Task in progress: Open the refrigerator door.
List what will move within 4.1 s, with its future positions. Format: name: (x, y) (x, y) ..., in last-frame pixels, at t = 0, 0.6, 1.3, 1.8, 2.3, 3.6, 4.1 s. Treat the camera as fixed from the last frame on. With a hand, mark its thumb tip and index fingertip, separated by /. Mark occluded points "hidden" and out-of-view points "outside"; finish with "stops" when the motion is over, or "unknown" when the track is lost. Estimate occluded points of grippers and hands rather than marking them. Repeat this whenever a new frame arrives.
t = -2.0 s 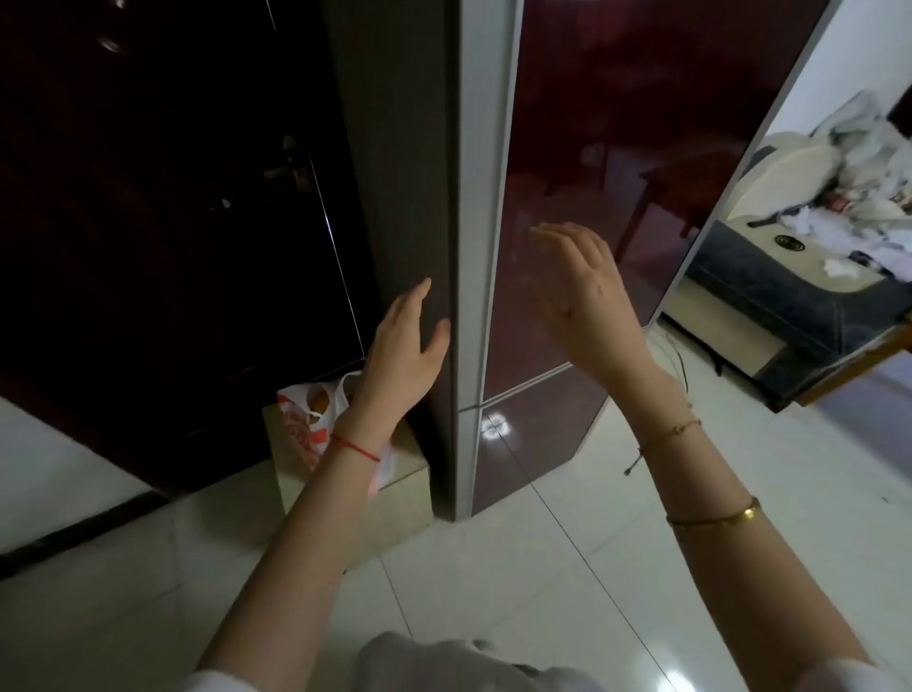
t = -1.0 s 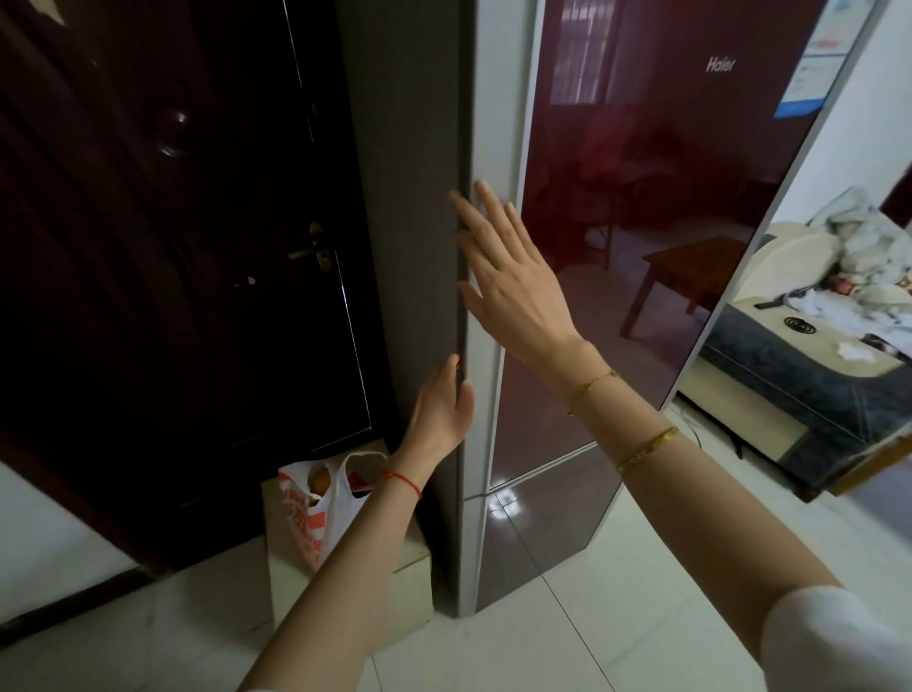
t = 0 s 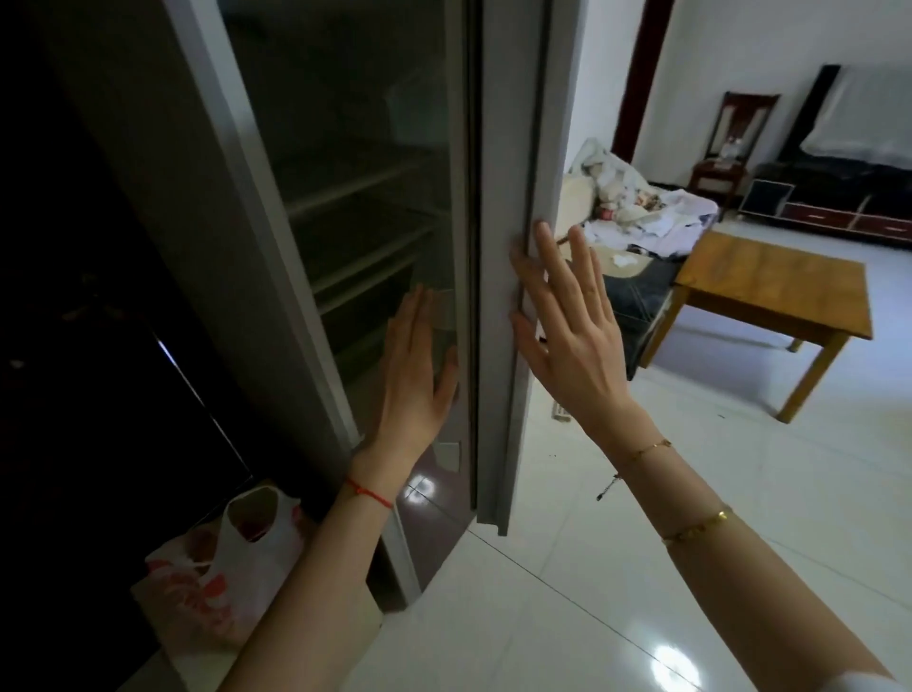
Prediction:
maroon upper refrigerator door: (513, 228) (627, 256) (675, 222) (709, 192) (706, 160) (661, 130) (695, 135)
left hand: (459, 344)/(433, 287) (558, 343)/(544, 284) (669, 328)/(675, 273) (745, 290)/(743, 244) (769, 254)/(772, 211) (745, 200)/(734, 177) (738, 204)/(725, 176)
right hand: (523, 301)/(530, 245) (697, 295)/(727, 242) (814, 260)/(855, 217) (858, 219)/(882, 176) (855, 202)/(869, 140) (769, 150)/(768, 107) (766, 169)/(765, 135)

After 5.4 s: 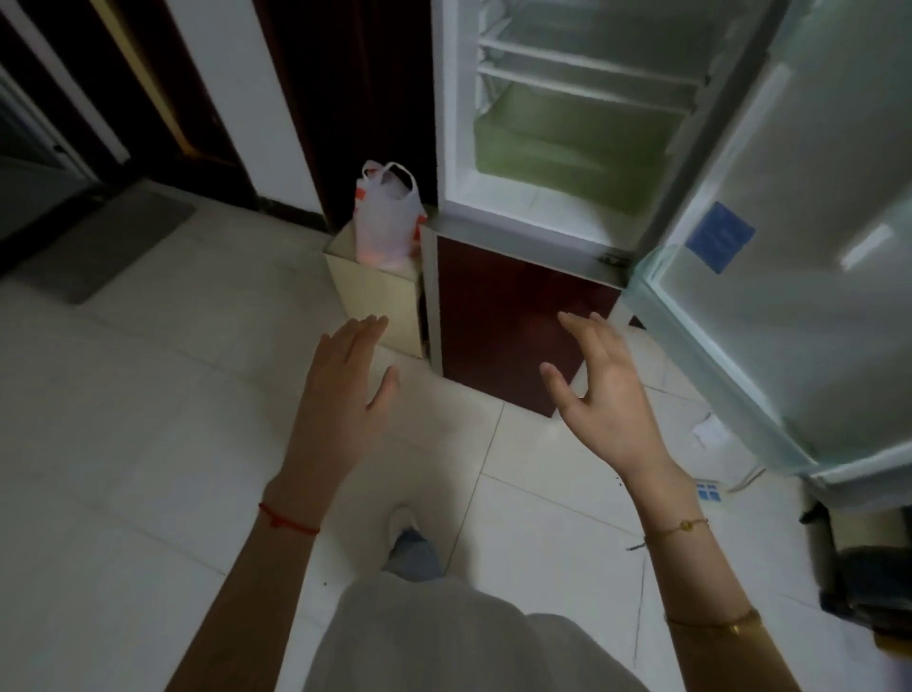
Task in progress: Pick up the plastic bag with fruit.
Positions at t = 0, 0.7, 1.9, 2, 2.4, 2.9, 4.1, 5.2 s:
white and red plastic bag: (388, 221) (388, 221) (388, 221) (388, 221) (393, 211) (393, 232) (393, 237) (368, 228)
yellow apple: hidden hidden hidden hidden hidden hidden (361, 171) (330, 143)
left hand: (389, 370)/(381, 322) (273, 233)/(267, 202) (334, 124)/(335, 113) (344, 125)/(348, 117) (378, 143)/(386, 148) (397, 167)/(403, 163) (346, 172)/(346, 168) (304, 108)/(309, 107)
right hand: (547, 364)/(562, 316) (391, 224)/(402, 193) (381, 112)/(384, 96) (385, 117)/(389, 94) (406, 123)/(411, 114) (403, 144)/(407, 143) (368, 174)/(373, 178) (376, 109)/(377, 118)

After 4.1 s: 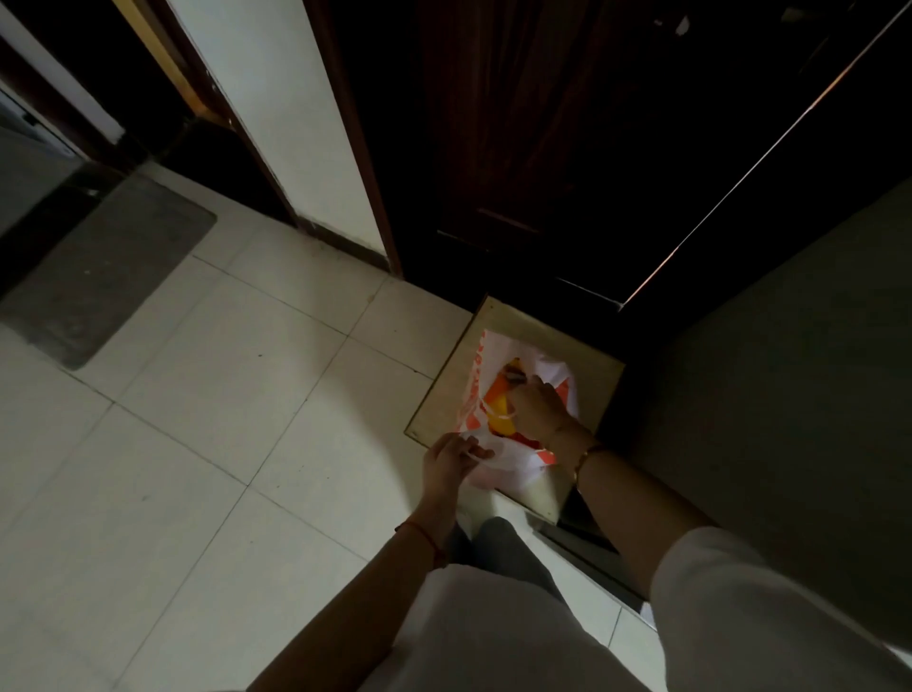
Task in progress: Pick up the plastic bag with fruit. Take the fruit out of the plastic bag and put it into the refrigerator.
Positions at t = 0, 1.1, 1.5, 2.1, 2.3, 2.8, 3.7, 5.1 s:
white and red plastic bag: (513, 414) (498, 496) (512, 591) outside outside outside outside outside
yellow apple: (502, 418) (499, 604) outside outside outside outside outside outside
orange: hidden (482, 574) outside outside outside outside outside outside
orange: hidden (547, 595) outside outside outside hidden outside outside
orange: hidden (436, 588) outside hidden hidden hidden hidden outside
yellow-brown pear: hidden (583, 636) outside hidden hidden hidden outside outside
left hand: (479, 448)/(482, 445) (436, 499)/(445, 477) outside outside unknown
right hand: (511, 410)/(515, 401) (638, 538)/(632, 546) outside outside unknown

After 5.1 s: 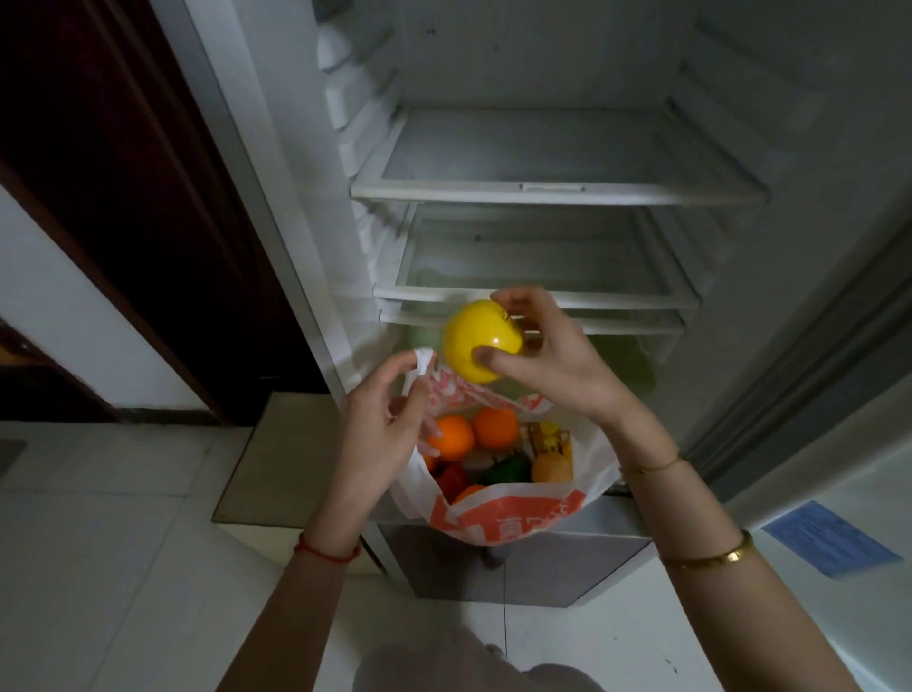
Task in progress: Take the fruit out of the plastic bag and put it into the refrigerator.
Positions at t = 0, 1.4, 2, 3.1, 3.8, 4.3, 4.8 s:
white and red plastic bag: (499, 464) (507, 457) (508, 459) (518, 441) (508, 440) (517, 460) (505, 451)
yellow apple: (480, 341) (413, 132) stops
orange: (452, 437) (451, 430) (444, 434) (528, 167) (495, 130) stops
orange: (426, 457) (421, 443) hidden hidden hidden (441, 446) hidden
left hand: (424, 381)/(427, 356) (417, 382)/(415, 353) (415, 394)/(416, 368) (439, 332)/(445, 309) (432, 333)/(435, 309) (435, 363)/(435, 334) (440, 377)/(443, 351)
right hand: (477, 355)/(493, 297) (463, 345)/(470, 368) (436, 438)/(446, 397) (518, 185)/(555, 138) (480, 134)/(535, 90) (475, 416)/(459, 400) (467, 412)/(452, 410)

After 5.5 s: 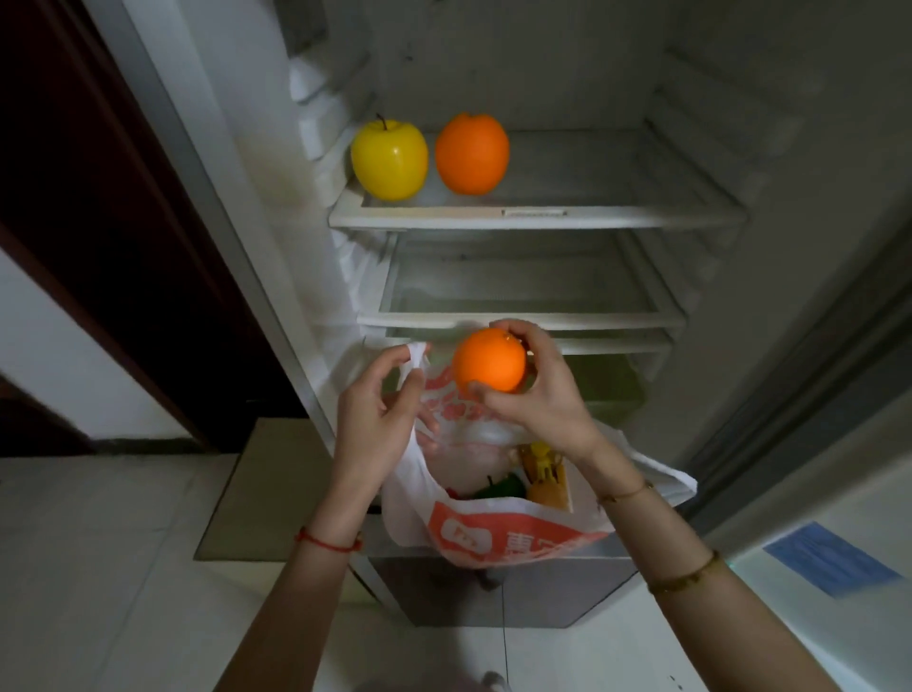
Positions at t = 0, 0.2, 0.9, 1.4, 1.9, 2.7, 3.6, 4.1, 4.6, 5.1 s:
white and red plastic bag: (506, 485) (509, 481) (521, 480) (514, 478) (520, 495) (510, 505) (534, 487) (535, 482) (515, 482) (510, 475)
orange: (490, 362) (525, 313) (550, 152) stops
orange: hidden hidden hidden hidden (471, 539) (473, 434) (645, 128) (631, 151) (621, 152) (621, 152)
orange: hidden hidden hidden (441, 473) (432, 492) hidden hidden hidden hidden (416, 481)
yellow-brown pear: (547, 495) (557, 497) (566, 486) (561, 494) (559, 503) (554, 519) hidden hidden (563, 508) (562, 510)
left hand: (419, 373)/(418, 348) (433, 362)/(432, 337) (439, 345)/(451, 322) (428, 380)/(429, 349) (414, 441)/(423, 415) (422, 409)/(427, 378) (453, 353)/(458, 328) (452, 353)/(453, 327) (421, 393)/(425, 360) (385, 435)/(394, 407)
right hand: (469, 393)/(494, 328) (498, 347)/(535, 259) (524, 169)/(577, 112) (538, 220)/(568, 205) (462, 523)/(477, 508) (475, 476)/(478, 402) (606, 148)/(667, 97) (596, 165)/(672, 104) (490, 403)/(482, 411) (404, 480)/(417, 467)

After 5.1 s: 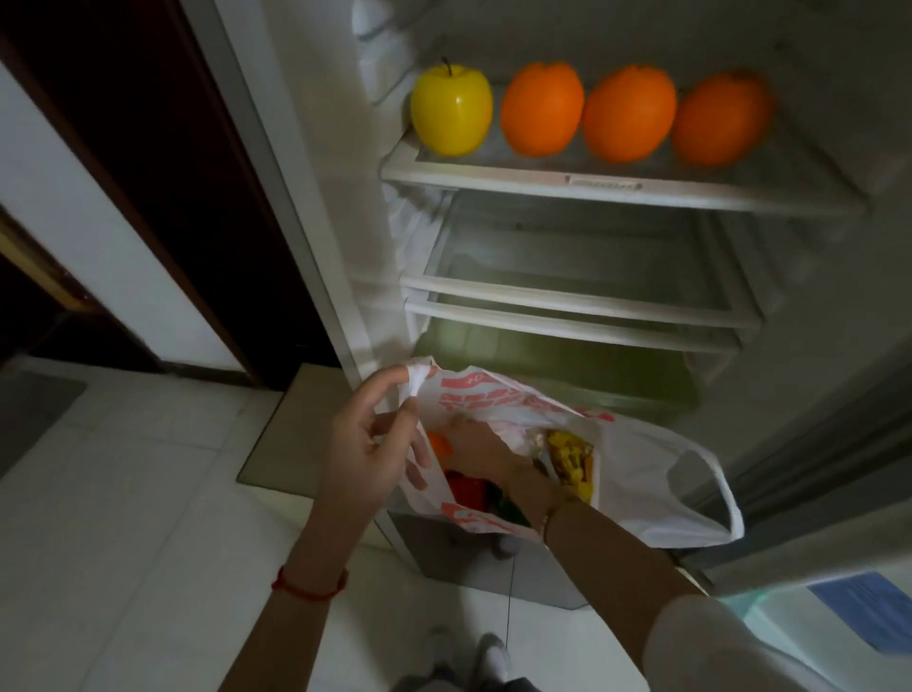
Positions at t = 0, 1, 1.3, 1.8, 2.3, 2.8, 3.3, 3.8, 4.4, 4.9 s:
white and red plastic bag: (534, 464) (533, 476) (562, 469) (568, 473) (562, 472) (558, 475) (535, 492) (531, 487) (500, 466) (502, 463)
orange: (440, 449) (541, 364) (722, 227) (812, 137) (811, 152) (803, 147) stops
yellow-brown pear: (584, 509) (580, 512) hidden hidden hidden (582, 515) (559, 521) (515, 382) (485, 240) (464, 238)
left hand: (412, 401)/(424, 375) (471, 353)/(480, 320) (505, 330)/(525, 304) (515, 322)/(533, 296) (498, 330)/(513, 301) (469, 387)/(484, 353) (449, 440)/(466, 410) (443, 400)/(452, 361) (447, 359)/(449, 322) (444, 358)/(442, 321)
right hand: (429, 446)/(444, 435) (526, 380)/(552, 340) (709, 230)/(764, 200) (796, 119)/(911, 102) (780, 161)/(879, 142) (529, 470)/(531, 462) (543, 520)/(546, 465) (513, 405)/(519, 351) (470, 259)/(507, 223) (447, 253)/(500, 226)

